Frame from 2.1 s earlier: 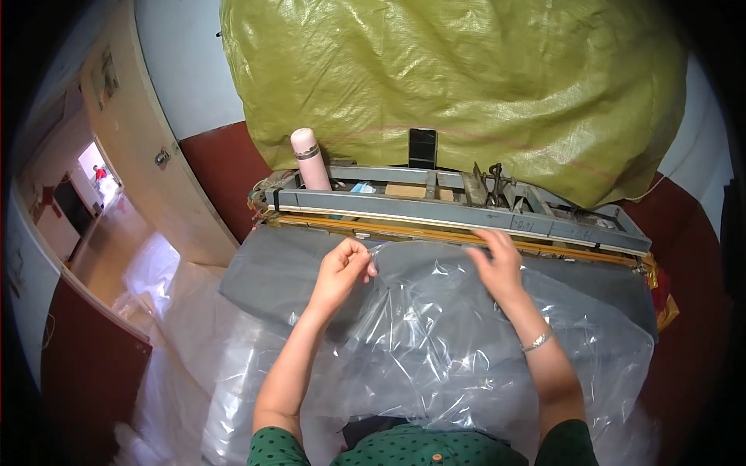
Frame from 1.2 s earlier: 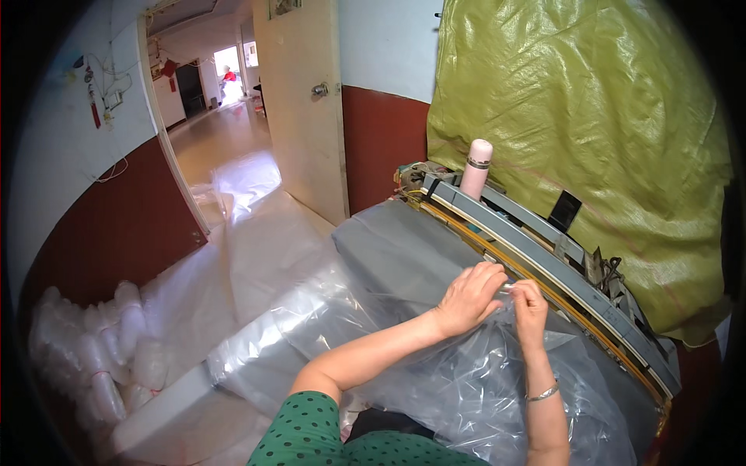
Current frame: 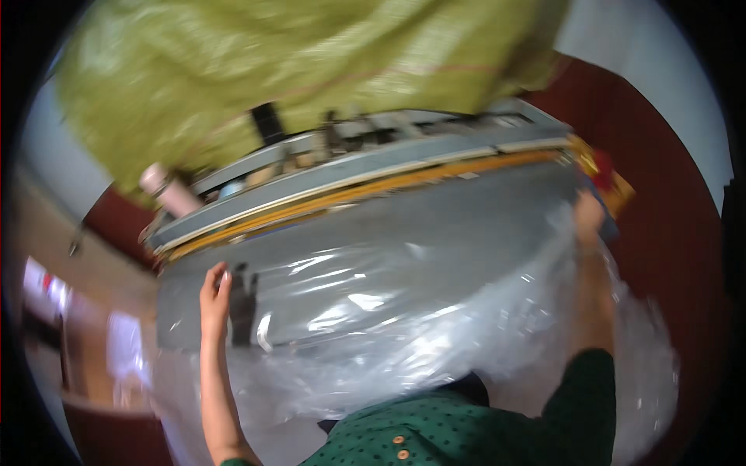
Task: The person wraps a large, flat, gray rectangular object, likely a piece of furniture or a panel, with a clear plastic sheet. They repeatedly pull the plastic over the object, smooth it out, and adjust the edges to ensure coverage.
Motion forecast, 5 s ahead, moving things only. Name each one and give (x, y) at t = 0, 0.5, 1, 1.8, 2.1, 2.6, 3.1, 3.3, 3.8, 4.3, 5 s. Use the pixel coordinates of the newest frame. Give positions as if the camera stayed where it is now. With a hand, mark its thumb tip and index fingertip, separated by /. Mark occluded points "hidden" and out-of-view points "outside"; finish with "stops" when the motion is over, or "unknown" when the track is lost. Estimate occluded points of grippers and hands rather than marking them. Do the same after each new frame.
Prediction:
clear plastic sheet: (408, 326) (423, 320) (356, 321) (363, 320) (312, 315) (373, 332) (376, 324) (369, 329) (369, 314) (384, 304) (384, 300)
left hand: (229, 275)/(228, 266) (484, 361)/(484, 355) (342, 419)/(373, 395) (201, 369)/(203, 364) (92, 325)/(88, 324) (220, 323)/(209, 305) (244, 296)/(243, 296) (241, 283)/(240, 284) (252, 276)/(249, 276) (259, 269)/(253, 265) (201, 258)/(204, 263)
right hand: (582, 193)/(583, 198) (578, 190)/(578, 192) (582, 185)/(583, 188) (589, 185)/(588, 187) (581, 185)/(581, 188) (585, 189)/(588, 194) (588, 188)/(589, 192) (585, 186)/(586, 186) (594, 185)/(596, 183) (629, 179)/(621, 173) (548, 161)/(548, 166)

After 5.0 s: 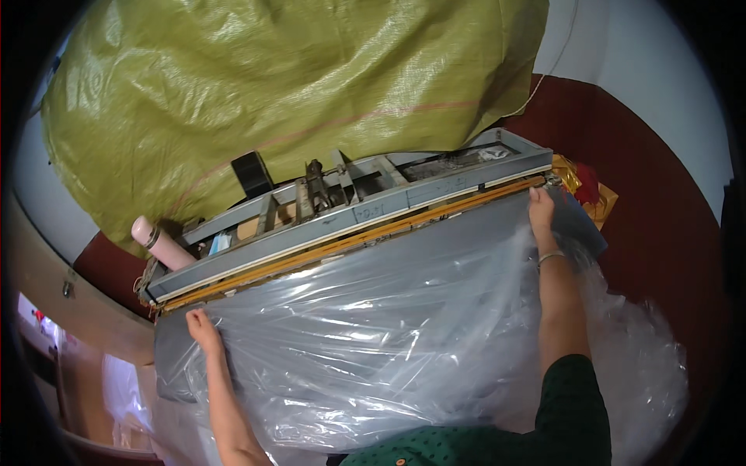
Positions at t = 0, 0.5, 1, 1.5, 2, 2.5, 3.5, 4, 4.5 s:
clear plastic sheet: (385, 344) (384, 325) (373, 333) (308, 381) (388, 346) (357, 388) (366, 378) (372, 372) (368, 368)
left hand: (200, 307)/(203, 312) (197, 291)/(198, 297) (202, 299)/(200, 299) (168, 371)/(167, 368) (310, 433)/(309, 425) (189, 419)/(191, 424) (223, 409)/(218, 404) (223, 383)/(215, 374) (207, 356)/(209, 358)
right hand: (535, 189)/(536, 193) (533, 182)/(535, 185) (537, 173)/(543, 170) (345, 287)/(350, 283) (479, 256)/(487, 257) (518, 231)/(525, 234) (527, 231)/(535, 236) stops

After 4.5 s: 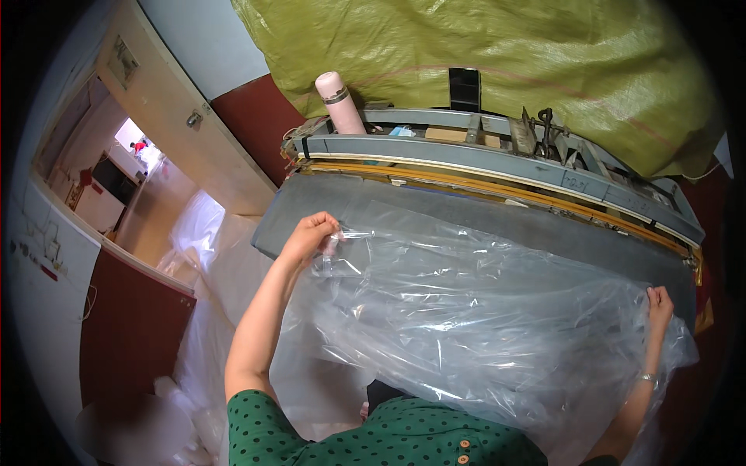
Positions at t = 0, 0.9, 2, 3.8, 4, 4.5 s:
clear plastic sheet: (484, 320) (498, 316) (496, 300) (496, 342) (475, 348) (510, 330)
left hand: (335, 229)/(336, 232) (377, 195)/(374, 190) (350, 173)/(349, 178) (422, 248)/(429, 249) (431, 259)/(438, 258) (373, 325)/(378, 307)
right hand: (652, 288)/(655, 297) (651, 289)/(653, 296) (650, 237)/(649, 242) (577, 274)/(581, 260) (465, 264)/(464, 216) (665, 174)/(653, 174)

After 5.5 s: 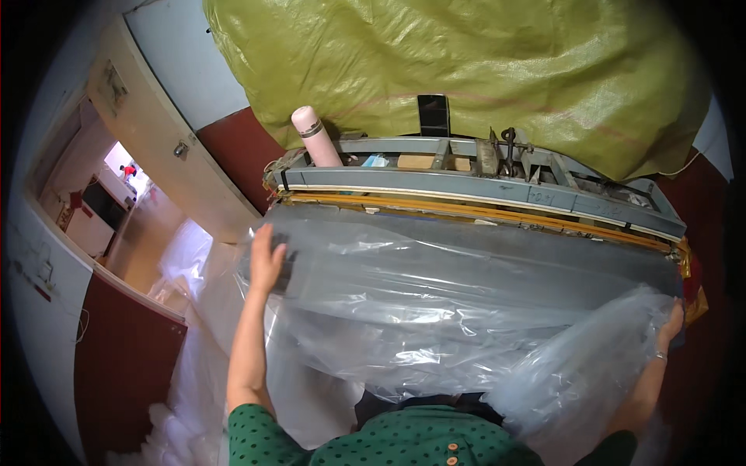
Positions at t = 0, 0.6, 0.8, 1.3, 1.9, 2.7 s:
clear plastic sheet: (466, 332) (457, 335) (457, 329) (479, 347) (486, 359) (470, 365)
left hand: (277, 254)/(267, 238) (284, 257)/(281, 250) (294, 242)/(284, 232) (479, 416)/(476, 407) (423, 411)/(432, 381) (468, 414)/(478, 402)

